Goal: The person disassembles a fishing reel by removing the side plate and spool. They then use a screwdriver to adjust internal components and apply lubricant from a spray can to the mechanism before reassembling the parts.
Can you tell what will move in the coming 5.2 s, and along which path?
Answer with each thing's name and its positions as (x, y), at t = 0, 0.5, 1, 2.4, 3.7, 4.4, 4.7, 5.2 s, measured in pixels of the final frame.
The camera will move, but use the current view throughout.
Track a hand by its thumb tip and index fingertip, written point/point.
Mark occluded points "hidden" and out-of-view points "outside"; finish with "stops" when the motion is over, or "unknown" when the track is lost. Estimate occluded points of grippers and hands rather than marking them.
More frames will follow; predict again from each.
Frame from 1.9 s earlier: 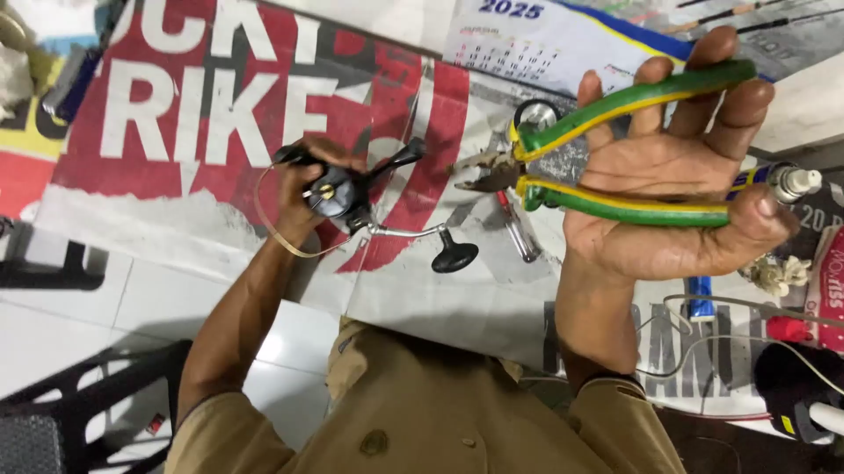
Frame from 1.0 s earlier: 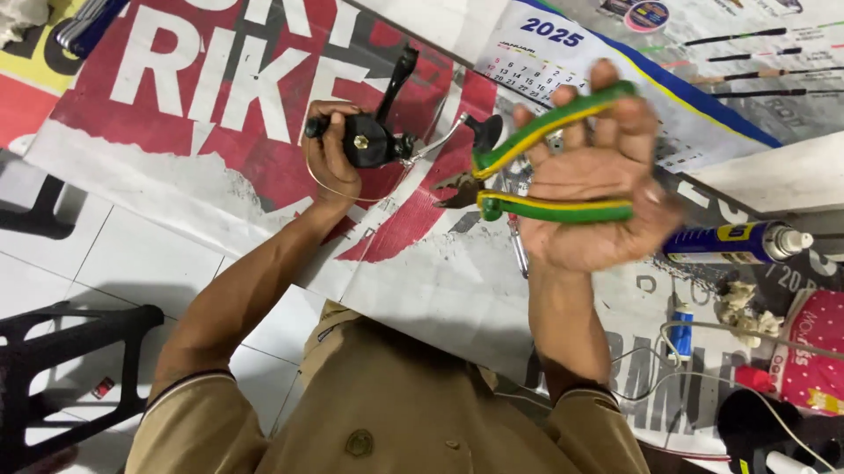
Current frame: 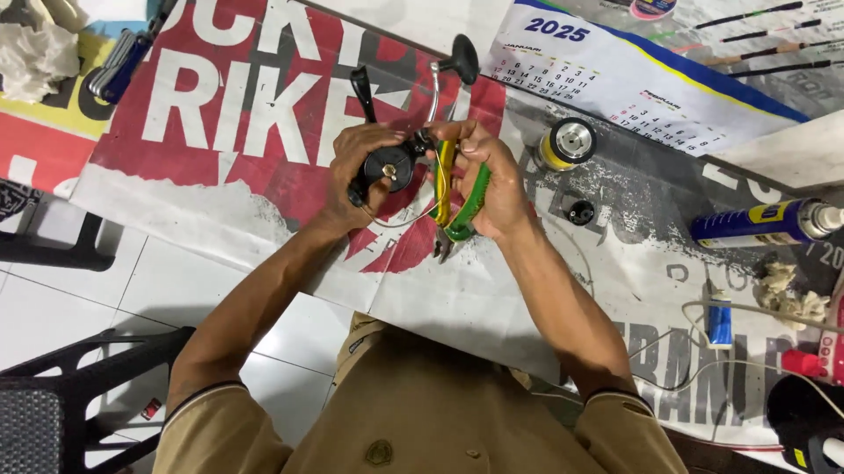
green and yellow pliers: (455, 200) (454, 199) (460, 197) (483, 193) (458, 176) (465, 168) (460, 162) (467, 159)
black reel body with crank: (390, 161) (387, 167) (399, 171) (415, 177) (409, 168) stops
black rotor with bail wire: (389, 169) (387, 176) (397, 179) (415, 184) (409, 174) stops
small brass nut: (389, 170) (388, 177) (395, 179) (418, 185) (407, 170) (408, 169) (407, 166) (408, 162)
left hand: (392, 180)/(400, 142) (396, 179)/(397, 148) (390, 186)/(399, 153) (427, 199)/(427, 145) (430, 189)/(421, 132) (438, 194)/(422, 145) (431, 189)/(423, 154) (429, 184)/(426, 153)
right hand: (466, 150)/(442, 134) (461, 151)/(437, 134) (460, 154)/(433, 133) (535, 237)/(525, 201) (515, 236)/(492, 172) (517, 214)/(508, 153) (511, 214)/(501, 153) (518, 210)/(516, 156)

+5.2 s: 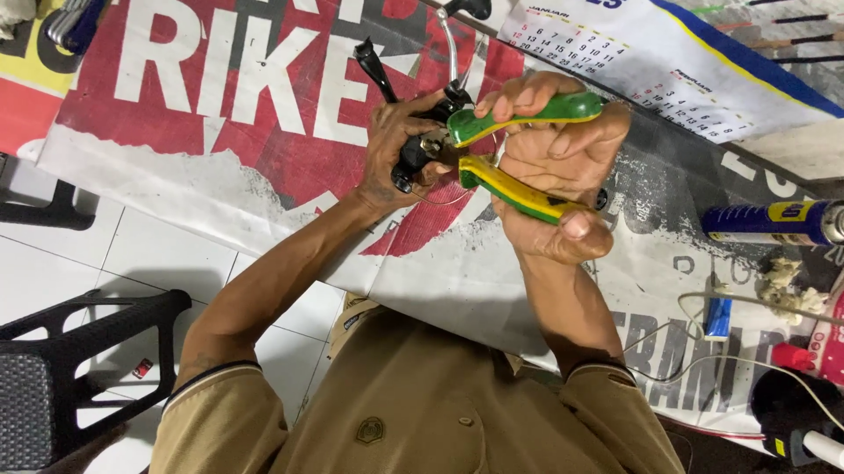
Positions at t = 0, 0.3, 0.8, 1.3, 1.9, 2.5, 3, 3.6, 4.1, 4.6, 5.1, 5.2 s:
green and yellow pliers: (508, 154) (501, 133) (501, 118) (506, 126) (511, 128) (515, 127) (496, 124) (479, 120) (495, 109) (491, 108) (502, 110) (500, 114)
small brass nut: (429, 145) (433, 148) (435, 146) (434, 148) (433, 148) (432, 144) (427, 141) (422, 139) (424, 133) (421, 129) stops
left hand: (446, 167)/(442, 130) (447, 165)/(442, 134) (446, 163)/(444, 136) (450, 172)/(443, 139) (446, 171)/(442, 138) (441, 165)/(439, 130) (438, 163)/(437, 130) (440, 163)/(434, 126) (434, 156)/(435, 123) (431, 154)/(433, 120) (429, 147)/(432, 114) (437, 151)/(434, 114)
right hand: (563, 218)/(565, 155) (557, 198)/(553, 122) (559, 196)/(550, 111) (560, 217)/(564, 152) (567, 214)/(575, 163) (564, 215)/(569, 161) (533, 216)/(527, 165) (525, 212)/(512, 167) (547, 202)/(537, 163) (557, 204)/(550, 156) (563, 202)/(560, 160) (562, 210)/(559, 165)

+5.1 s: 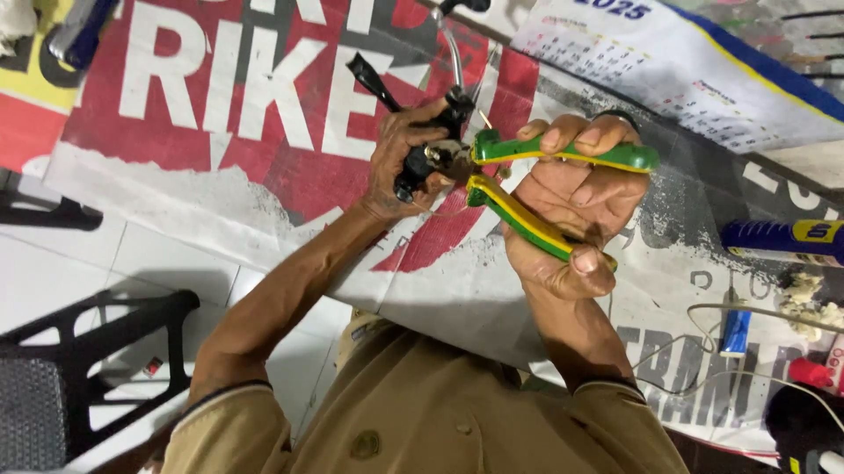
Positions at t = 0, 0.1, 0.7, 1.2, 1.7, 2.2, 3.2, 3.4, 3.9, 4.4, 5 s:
green and yellow pliers: (527, 183) (525, 186) (523, 210) (657, 277) (615, 292) (700, 251) (709, 309) stops
black reel body with crank: (425, 147) (425, 150) (430, 142) (439, 149) (457, 137) (439, 152) (434, 154) (438, 158) (437, 155) stops
black rotor with bail wire: (425, 157) (425, 158) (429, 152) (436, 157) (452, 145) (437, 159) (434, 162) (437, 166) (437, 163) stops
small brass nut: (433, 154) (434, 155) (438, 150) (436, 154) (444, 145) (432, 158) (441, 166) (444, 170) (445, 168) (440, 167) (439, 162)
left hand: (439, 171)/(442, 135) (448, 174)/(444, 134) (445, 179)/(442, 128) (472, 186)/(445, 136) (481, 163)/(457, 127) (461, 179)/(441, 145) (466, 193)/(438, 131) (469, 194)/(443, 134) (465, 185)/(447, 122) (467, 184)/(441, 118) (462, 185)/(436, 117)
right hand: (584, 250)/(581, 204) (584, 259)/(580, 209) (552, 295)/(599, 244) (747, 389)/(832, 344) (610, 269)/(620, 288) (689, 238)/(707, 250) (456, 185)/(457, 171) (453, 178)/(456, 171) (444, 181)/(453, 170) (446, 185)/(442, 165) (441, 181)/(441, 149)

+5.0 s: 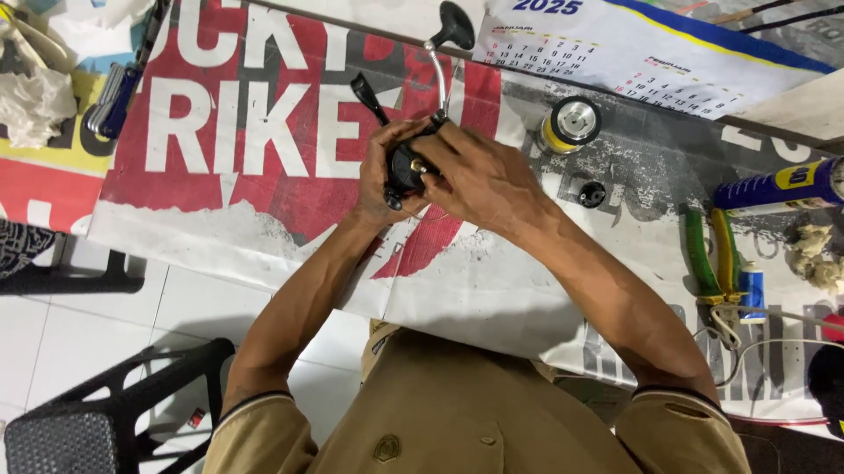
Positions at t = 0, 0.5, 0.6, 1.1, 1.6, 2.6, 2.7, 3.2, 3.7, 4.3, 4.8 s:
black reel body with crank: (410, 157) (408, 156) (407, 155) (406, 154) (406, 151) (399, 143) (400, 147) (399, 140) (385, 128) (403, 139) (402, 140)
black rotor with bail wire: (411, 165) (409, 164) (408, 161) (407, 160) (408, 159) (400, 152) (402, 155) (403, 150) (392, 137) (408, 148) (409, 147)
small brass nut: (417, 165) (413, 164) (413, 164) (413, 162) (436, 148) (471, 199) stops
left hand: (440, 182)/(408, 126) (438, 180)/(404, 124) (438, 174)/(407, 124) (434, 172)/(403, 123) (435, 176)/(404, 122) (433, 168)/(392, 123) (434, 173)/(396, 122) (435, 168)/(379, 96) (422, 162)/(370, 94) (431, 170)/(402, 119) (425, 174)/(398, 122)
right hand: (420, 181)/(417, 153) (422, 182)/(412, 161) (417, 183)/(419, 164) (412, 171)/(420, 161) (442, 141)/(448, 134) (481, 191)/(480, 145) (471, 183)/(462, 132) (409, 136)/(406, 112) (394, 101)/(392, 100) (402, 115)/(405, 112) (411, 103)/(412, 121)

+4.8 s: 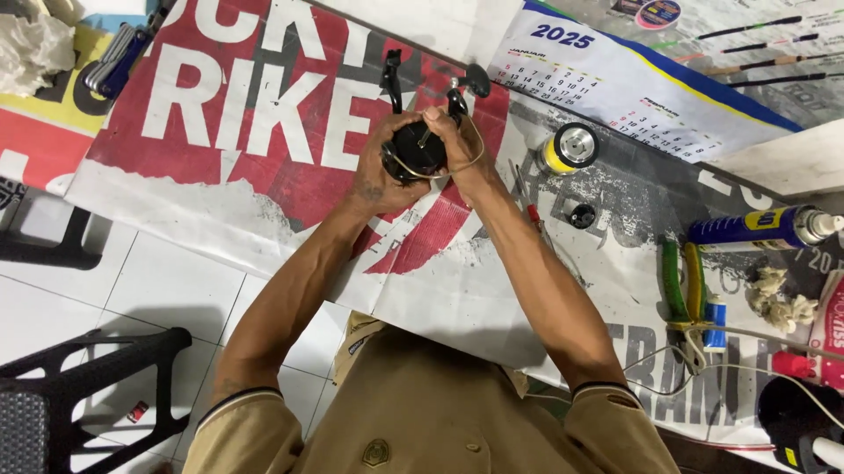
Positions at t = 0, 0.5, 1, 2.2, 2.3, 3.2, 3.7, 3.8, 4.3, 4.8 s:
black reel body with crank: (417, 137) (414, 136) (408, 126) (367, 134) (375, 139) (399, 165) (383, 148) (377, 148) (390, 162) (394, 169)
black rotor with bail wire: (419, 146) (416, 140) (412, 129) (375, 104) (385, 110) (423, 168) (410, 140) (404, 141) (423, 161) (424, 166)
left hand: (433, 173)/(415, 119) (431, 169)/(412, 113) (429, 157)/(396, 93) (360, 132)/(366, 95) (369, 139)/(375, 98) (395, 157)/(413, 134) (424, 191)/(365, 142) (415, 191)/(360, 148) (410, 197)/(372, 176) (415, 198)/(381, 182)
right hand: (427, 105)/(423, 123) (429, 92)/(431, 124) (441, 92)/(433, 121) (442, 132)/(437, 93) (406, 219)/(404, 219) (425, 103)/(408, 112) (502, 108)/(420, 113) (486, 137)/(426, 119) (456, 158)/(437, 118) (451, 175)/(437, 123)

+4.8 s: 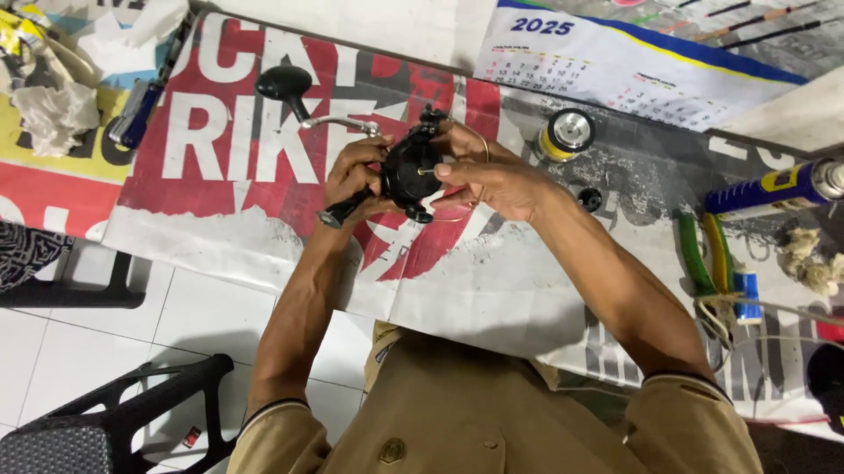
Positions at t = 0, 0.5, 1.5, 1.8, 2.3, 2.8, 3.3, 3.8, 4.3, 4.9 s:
black reel body with crank: (386, 176) (387, 176) (376, 180) (391, 178) (387, 177) (384, 180) (368, 180) (355, 177) stops
black rotor with bail wire: (414, 170) (416, 170) (411, 181) (448, 151) (485, 123) (470, 119) (463, 118) (459, 131) (439, 145) (482, 115)
left hand: (410, 202)/(376, 191) (413, 199)/(380, 190) (406, 191)/(372, 197) (418, 188)/(370, 193) (404, 196)/(360, 192) (399, 198)/(357, 187) (332, 200)/(341, 185) (303, 212)/(329, 181) stops
right hand: (438, 175)/(421, 127) (440, 173)/(428, 131) (430, 177)/(427, 139) (486, 136)/(469, 115) (520, 118)/(516, 104) (522, 127)/(497, 92) (520, 129)/(502, 99) (534, 113)/(483, 120) (543, 178)/(452, 86) (555, 92)/(444, 121)

